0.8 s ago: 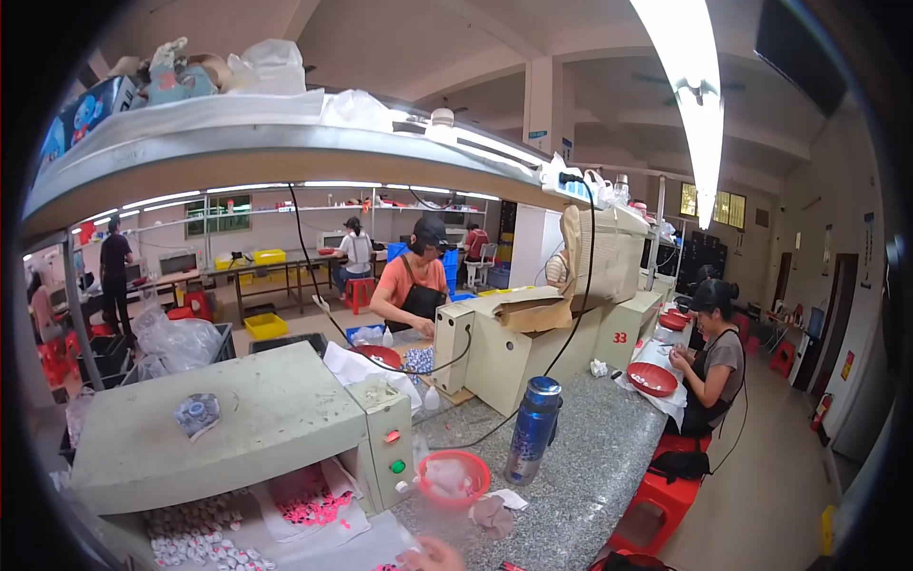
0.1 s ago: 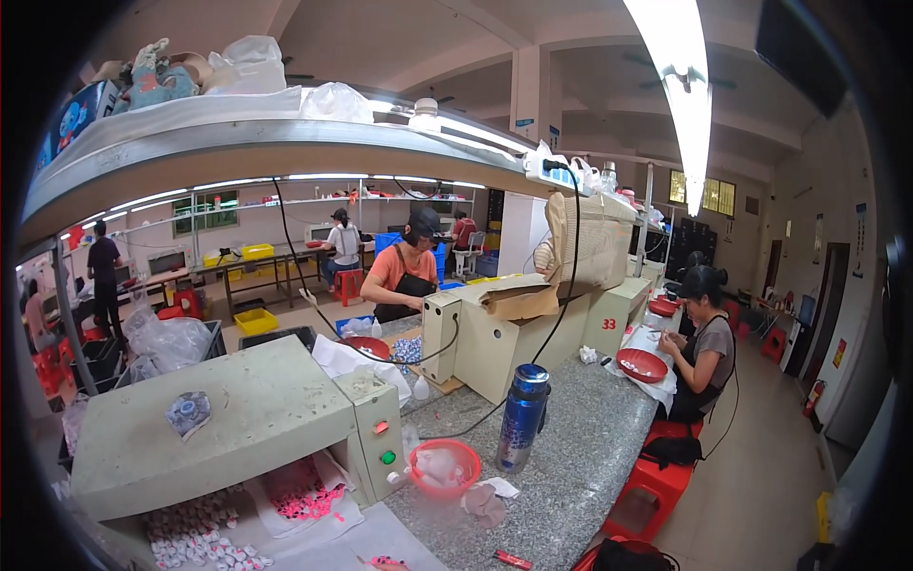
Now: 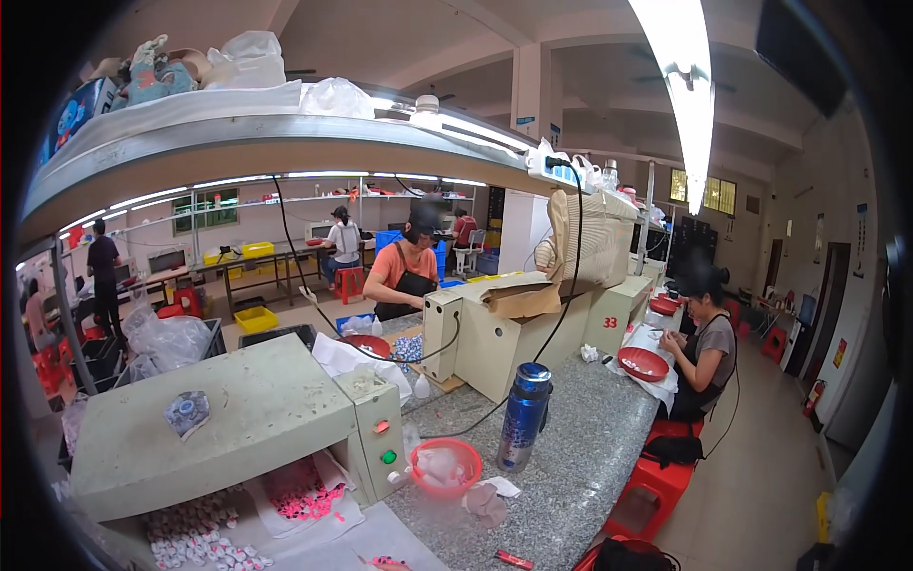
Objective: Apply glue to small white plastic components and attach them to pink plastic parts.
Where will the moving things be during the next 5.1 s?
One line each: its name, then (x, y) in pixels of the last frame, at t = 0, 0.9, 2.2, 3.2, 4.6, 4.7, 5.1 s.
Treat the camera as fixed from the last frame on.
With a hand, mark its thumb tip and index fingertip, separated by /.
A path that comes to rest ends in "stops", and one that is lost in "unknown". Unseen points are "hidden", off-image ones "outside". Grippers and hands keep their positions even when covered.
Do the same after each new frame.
small translucent glue bottle: hidden hidden (429, 485) (350, 570) outside stops
right hand: outside/(382, 567) outside/(375, 566) (424, 492)/(429, 469) outside/(344, 551) outside stops

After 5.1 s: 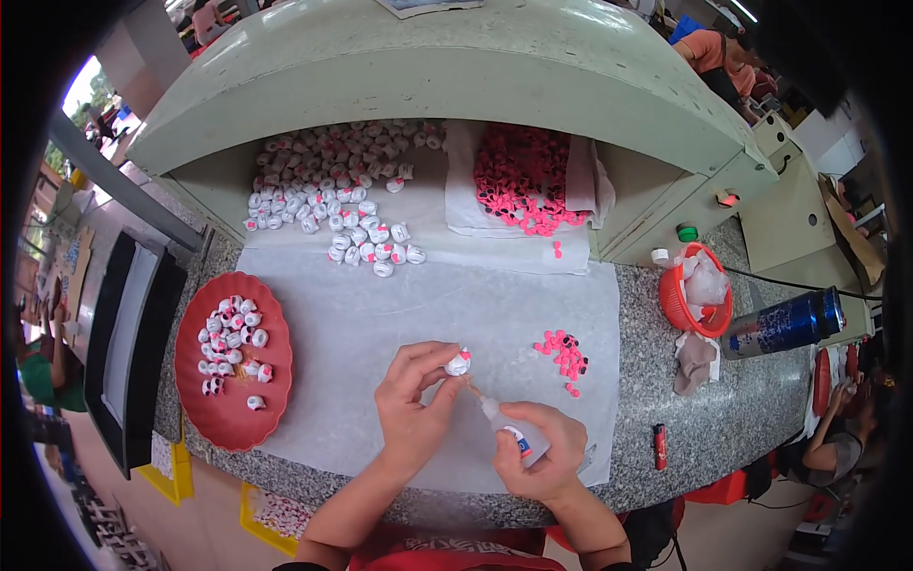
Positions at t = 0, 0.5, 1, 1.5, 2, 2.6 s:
small translucent glue bottle: (521, 438) (528, 435) (526, 428) (522, 430) (580, 398) (540, 409)
small white plastic toy head: (458, 364) (459, 364) (456, 361) (459, 362) (479, 379) (491, 387)
left hand: (459, 379)/(456, 348) (460, 381)/(455, 345) (458, 380)/(453, 346) (460, 380)/(457, 345) (479, 396)/(478, 362) (487, 399)/(493, 371)
right hand: (502, 428)/(513, 403) (509, 429)/(517, 403) (510, 419)/(522, 397) (507, 422)/(513, 398) (573, 397)/(582, 391) (504, 410)/(511, 397)

